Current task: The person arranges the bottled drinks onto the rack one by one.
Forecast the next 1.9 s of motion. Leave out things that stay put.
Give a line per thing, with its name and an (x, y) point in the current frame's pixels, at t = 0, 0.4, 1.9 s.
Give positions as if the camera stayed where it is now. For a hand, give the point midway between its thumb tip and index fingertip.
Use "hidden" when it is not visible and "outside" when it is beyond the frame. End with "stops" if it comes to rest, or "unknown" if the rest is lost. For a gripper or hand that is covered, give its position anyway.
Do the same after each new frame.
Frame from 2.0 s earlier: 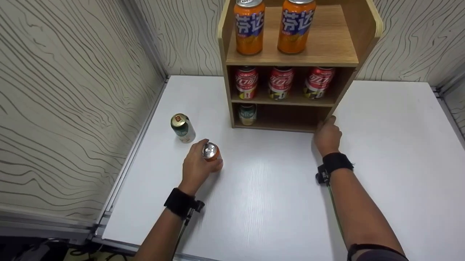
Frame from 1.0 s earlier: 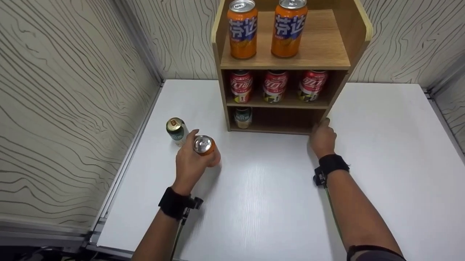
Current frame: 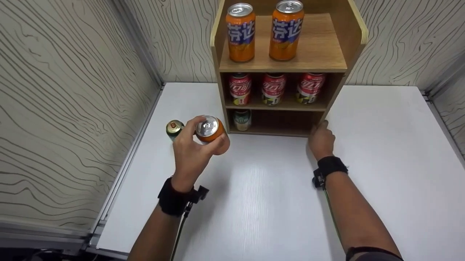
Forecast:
orange Fanta can: (213, 135) (219, 129) (293, 69)
left hand: (221, 133) (228, 126) (306, 60)

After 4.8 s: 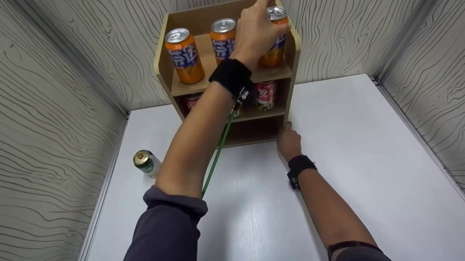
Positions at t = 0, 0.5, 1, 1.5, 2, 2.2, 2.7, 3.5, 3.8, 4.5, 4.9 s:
left hand: (287, 13) (286, 17) (282, 15) (281, 17) (285, 23) (284, 23) (279, 22) (266, 45) (245, 57) (224, 90) (206, 104)

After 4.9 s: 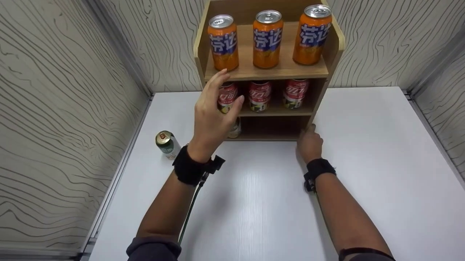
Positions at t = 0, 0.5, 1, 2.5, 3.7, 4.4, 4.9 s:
left hand: (242, 92) (225, 104) (209, 114) (171, 140) (174, 144) stops

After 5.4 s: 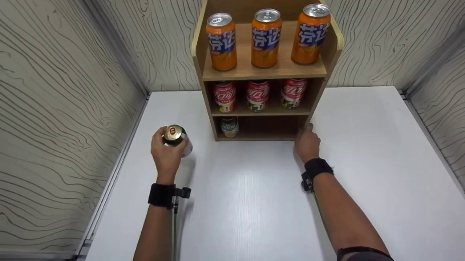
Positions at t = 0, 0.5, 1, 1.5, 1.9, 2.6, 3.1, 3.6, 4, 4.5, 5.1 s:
green and white can with gold lid: (178, 141) (190, 139) (208, 136) (225, 133) (235, 134) (248, 135) (255, 131) (257, 129) (260, 126) stops
left hand: (183, 140) (195, 138) (213, 135) (232, 133) (242, 134) (257, 135) (262, 131) (263, 127) (267, 124) (273, 122) (272, 124)

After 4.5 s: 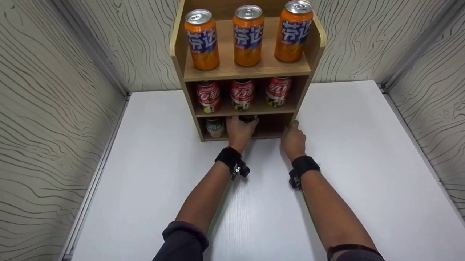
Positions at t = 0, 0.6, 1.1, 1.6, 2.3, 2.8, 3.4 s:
left hand: (259, 121) (258, 123) (253, 125) (255, 126) (253, 124) (252, 127) (248, 136)

